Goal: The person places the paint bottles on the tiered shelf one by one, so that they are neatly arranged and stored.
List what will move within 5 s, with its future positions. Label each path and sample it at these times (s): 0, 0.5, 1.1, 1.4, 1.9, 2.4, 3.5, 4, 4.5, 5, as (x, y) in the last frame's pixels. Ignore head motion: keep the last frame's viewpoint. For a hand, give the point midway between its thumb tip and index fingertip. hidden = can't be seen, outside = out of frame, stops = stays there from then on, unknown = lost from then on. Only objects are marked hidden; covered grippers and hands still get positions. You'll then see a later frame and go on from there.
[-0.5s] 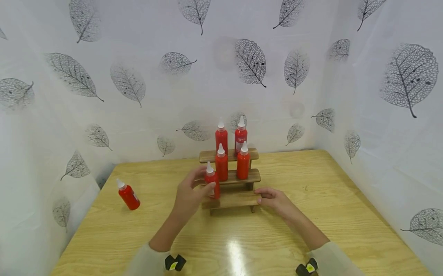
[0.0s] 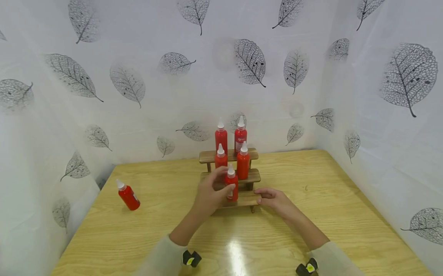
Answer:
small red paint bottle: (232, 186) (242, 186) stops
left hand: (232, 178) (244, 179) (245, 178) (236, 179) (205, 180) (163, 184) (120, 192) (123, 191) (121, 190) (129, 186)

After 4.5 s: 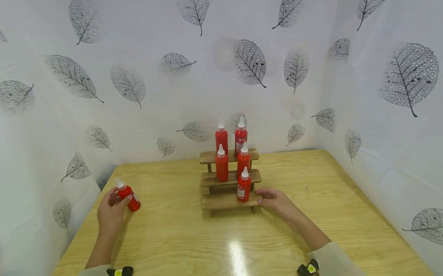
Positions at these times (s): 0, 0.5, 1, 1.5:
small red paint bottle: (129, 197) (136, 195) (162, 188) (192, 186)
left hand: (122, 191) (130, 187) (158, 181) (191, 179)

